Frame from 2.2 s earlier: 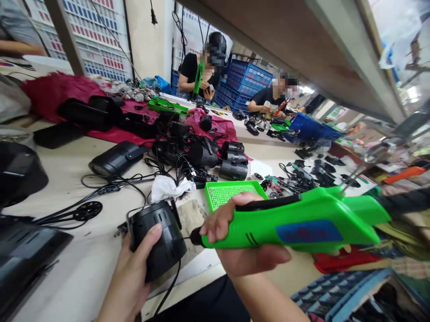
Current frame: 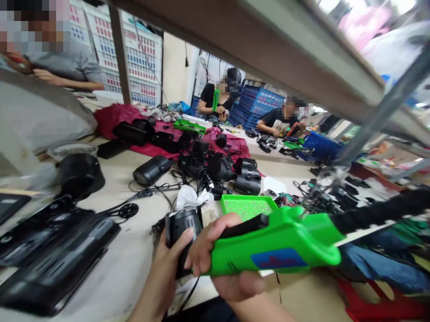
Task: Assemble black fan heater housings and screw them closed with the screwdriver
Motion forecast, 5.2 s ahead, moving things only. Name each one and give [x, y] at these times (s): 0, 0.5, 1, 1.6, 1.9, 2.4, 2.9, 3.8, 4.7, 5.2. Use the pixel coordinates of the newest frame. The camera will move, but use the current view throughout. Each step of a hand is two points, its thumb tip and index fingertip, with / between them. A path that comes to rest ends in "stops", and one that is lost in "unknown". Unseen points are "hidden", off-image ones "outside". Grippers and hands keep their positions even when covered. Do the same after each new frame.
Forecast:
green electric screwdriver: [272, 243] [261, 199] [232, 168] stops
black heater housing half with motor and cord: [169, 237] [173, 235] [178, 233] [175, 254] [176, 256] [177, 252] [170, 254] [178, 254] stops
black heater housing cover: [186, 234] [192, 231] [198, 227] [189, 243] [187, 246] [203, 236] [210, 227] [196, 213] [204, 211] [204, 211]
right hand: [254, 291]/[214, 242] [262, 194]/[248, 184] [177, 265]/[201, 206] [178, 266]/[198, 210] [183, 260]/[200, 211] [213, 234]/[209, 203] [215, 221]/[210, 203] [194, 217]/[196, 197] [203, 227]/[198, 229] [192, 248]/[193, 243]

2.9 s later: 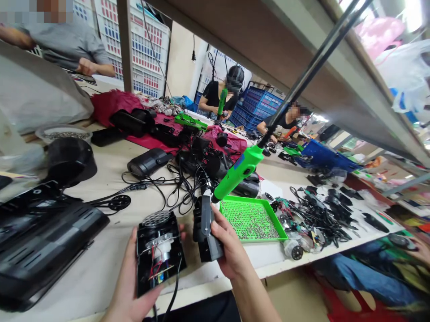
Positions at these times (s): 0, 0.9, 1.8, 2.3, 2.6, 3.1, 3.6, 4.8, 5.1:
black heater housing half with motor and cord: [160, 252] [168, 252] [164, 253] [166, 254] [170, 259] [170, 260] [167, 255] [162, 251] [163, 250]
black heater housing cover: [206, 228] [192, 212] [200, 210] stops
left hand: [148, 231]/[169, 221] [153, 227]/[174, 223] [148, 230]/[175, 225] [149, 231]/[172, 225] [152, 231]/[172, 222] [153, 229]/[171, 222] [157, 228]/[174, 225] [147, 229]/[172, 223] [148, 229]/[172, 221]
right hand: [210, 222]/[206, 202] [189, 215]/[193, 194] [198, 226]/[192, 228] [184, 248]/[185, 243] [190, 252]/[189, 246] [190, 248]/[188, 251] [182, 243]/[185, 242] [201, 225]/[196, 227] [198, 229]/[192, 232]

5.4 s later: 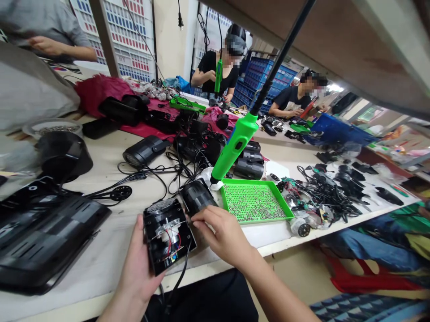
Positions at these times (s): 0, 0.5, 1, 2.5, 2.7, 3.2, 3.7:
black heater housing half with motor and cord: [169, 235] [167, 233] [169, 233] hidden [176, 221] [175, 222] [173, 225]
right hand: [196, 220]/[191, 223] [190, 241]/[186, 240] [171, 277]/[165, 257] [169, 270]/[198, 218] [185, 263]/[199, 219] [208, 243]/[199, 228] [197, 231]/[193, 231]

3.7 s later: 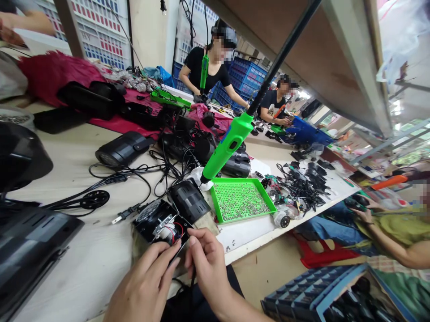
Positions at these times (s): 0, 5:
right hand: [192, 235]/[185, 235] [194, 234]/[185, 225]

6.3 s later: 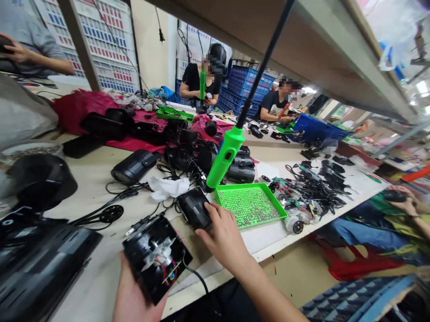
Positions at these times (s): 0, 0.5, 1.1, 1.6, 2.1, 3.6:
black heater housing half with motor and cord: [157, 257] [162, 255] [156, 253] [153, 260] [156, 257] [149, 251]
black heater housing cover: [196, 209] [196, 210] [196, 214] [168, 247] [177, 238] [172, 243]
left hand: [134, 252]/[150, 230] [130, 252]/[151, 230] [125, 247]/[148, 231] [147, 247]/[165, 233] [152, 241]/[171, 230] [178, 242]/[161, 229]
right hand: [200, 230]/[204, 205] [198, 231]/[204, 202] [199, 233]/[204, 207] [173, 303]/[193, 232] [175, 281]/[188, 225] [179, 283]/[190, 232]

